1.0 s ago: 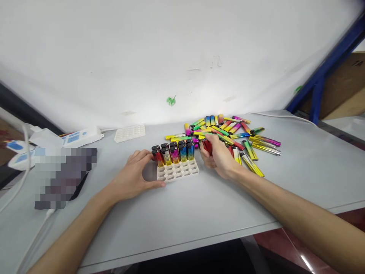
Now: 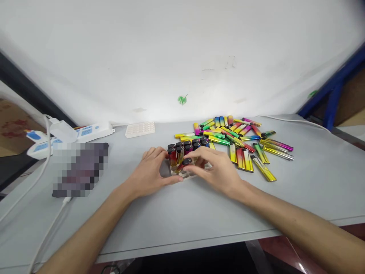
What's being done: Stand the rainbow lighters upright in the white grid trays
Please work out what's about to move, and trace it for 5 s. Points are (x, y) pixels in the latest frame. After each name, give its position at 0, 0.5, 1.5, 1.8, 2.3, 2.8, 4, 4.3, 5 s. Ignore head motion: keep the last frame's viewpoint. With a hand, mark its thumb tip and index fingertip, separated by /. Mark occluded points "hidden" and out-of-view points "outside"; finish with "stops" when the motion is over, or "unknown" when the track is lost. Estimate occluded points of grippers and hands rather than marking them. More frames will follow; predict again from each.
red and gold lighter: (184, 164) (178, 160) (167, 161) stops
silver and gold lighter: (233, 154) (233, 154) (219, 159) (220, 159) (229, 144) (222, 140) (224, 145) (223, 144) (182, 157)
left hand: (181, 177)/(171, 165) (181, 166)/(176, 161) (175, 165)/(165, 165) (175, 167)/(167, 163) (174, 166)/(166, 161) (176, 167)/(164, 163) (176, 166)/(161, 165) (175, 166)/(163, 164) (180, 173)/(168, 161)
right hand: (185, 167)/(185, 159) (181, 164)/(177, 155) (218, 152)/(227, 152) (220, 150)/(229, 146) (229, 146)/(231, 148) (219, 129)/(214, 143) (219, 133)/(226, 152) (222, 129)/(215, 147) (181, 163)/(184, 162)

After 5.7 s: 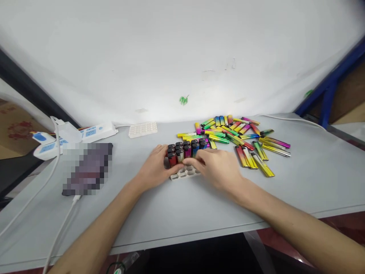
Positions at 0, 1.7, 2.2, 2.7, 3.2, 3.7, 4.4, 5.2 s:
silver and gold lighter: (263, 166) hidden (225, 142) (224, 143) (219, 148) (199, 158) (188, 160) (188, 160)
green and gold lighter: hidden hidden hidden hidden hidden hidden (228, 140) (223, 135)
left hand: (183, 164)/(176, 157) (181, 167)/(172, 159) (180, 166)/(171, 160) (180, 167)/(171, 159) (183, 167)/(177, 153) (188, 170)/(178, 144) (187, 167)/(181, 149) (183, 169)/(176, 148)

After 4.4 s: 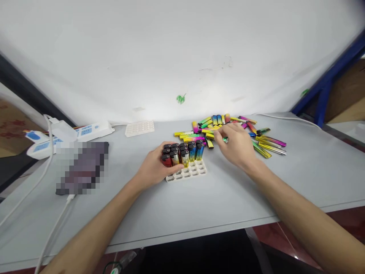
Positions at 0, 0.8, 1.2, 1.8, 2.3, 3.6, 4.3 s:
green and gold lighter: (225, 139) (219, 134) (222, 140) (222, 141) (216, 144) (191, 157) (190, 158)
left hand: (183, 166)/(177, 148) (179, 168)/(172, 147) (177, 169)/(171, 147) (177, 168)/(170, 151) (177, 168)/(170, 153) stops
right hand: (216, 135)/(217, 142) (216, 130)/(221, 135) (219, 128)/(223, 146) (218, 129)/(224, 147) (210, 136)/(212, 145) (191, 159)/(199, 161) (230, 150)/(239, 155)

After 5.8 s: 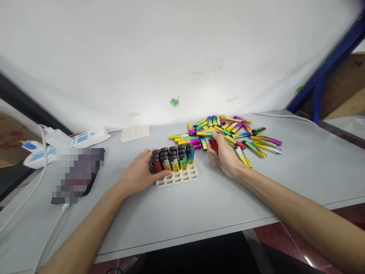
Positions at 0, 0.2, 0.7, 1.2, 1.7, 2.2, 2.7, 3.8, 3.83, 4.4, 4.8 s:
red and gold lighter: (214, 145) (214, 145) (208, 147) (195, 157) (191, 159) (192, 156) stops
silver and gold lighter: (242, 157) (242, 157) (242, 157) (242, 157) (242, 157) (228, 151) (217, 148) (216, 148) (216, 148) (216, 149) (188, 163)
left hand: (171, 171)/(163, 161) (171, 171)/(163, 159) (171, 171)/(164, 158) (171, 171)/(165, 157) (172, 171)/(165, 156) (171, 171)/(164, 158) (172, 170)/(163, 159) (173, 172)/(159, 165) (173, 173)/(160, 165) (170, 186)/(162, 169) (172, 186)/(163, 167)
right hand: (210, 132)/(217, 151) (210, 134)/(218, 151) (203, 137)/(206, 150) (195, 155)/(199, 153) (193, 157)/(201, 156) (223, 151)/(230, 152) (221, 151)/(220, 154) (213, 136)/(218, 155) (212, 135)/(218, 155) (213, 135)/(213, 153) (186, 171)/(194, 171)

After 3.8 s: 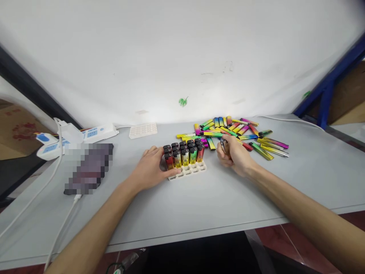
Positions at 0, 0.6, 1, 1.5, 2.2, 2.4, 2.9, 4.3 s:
silver and gold lighter: (225, 148) (225, 149) (199, 160) (176, 168) (171, 165) stops
silver and gold lighter: hidden (271, 148) (271, 148) (271, 148) (273, 146) (274, 146) (270, 145) (250, 141)
left hand: (180, 171)/(167, 163) (178, 183)/(169, 166) (179, 183)/(170, 165) (181, 185)/(174, 165) (179, 182)/(173, 163) stops
right hand: (221, 136)/(226, 155) (221, 135)/(221, 153) (197, 168)/(204, 168) (176, 170)/(183, 170) (234, 140)/(244, 150) (271, 146)/(271, 147) (270, 150)/(268, 148) (244, 136)/(242, 137)

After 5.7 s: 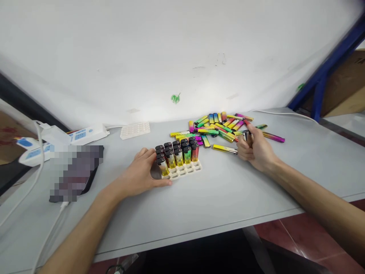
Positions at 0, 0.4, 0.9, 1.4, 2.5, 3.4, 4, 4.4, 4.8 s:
silver and gold lighter: (248, 139) (245, 138) (181, 163) (173, 163) (170, 162) stops
green and gold lighter: (255, 146) (255, 146) (255, 146) (255, 146) (227, 122) (224, 141) (223, 143) (214, 144) (188, 157)
left hand: (172, 182)/(166, 164) (172, 182)/(166, 165) (171, 183)/(166, 163) (176, 174)/(166, 159) (174, 169)/(166, 159) (174, 168)/(165, 159) (174, 169)/(166, 160) (174, 169)/(166, 160) (178, 172)/(171, 149)
right hand: (246, 125)/(250, 145) (246, 126)/(242, 145) (182, 162)/(184, 158) (177, 163)/(179, 164) (228, 122)/(227, 130) (219, 133)/(226, 149) (218, 135)/(225, 150) (211, 138)/(210, 150) (189, 161)/(191, 155)

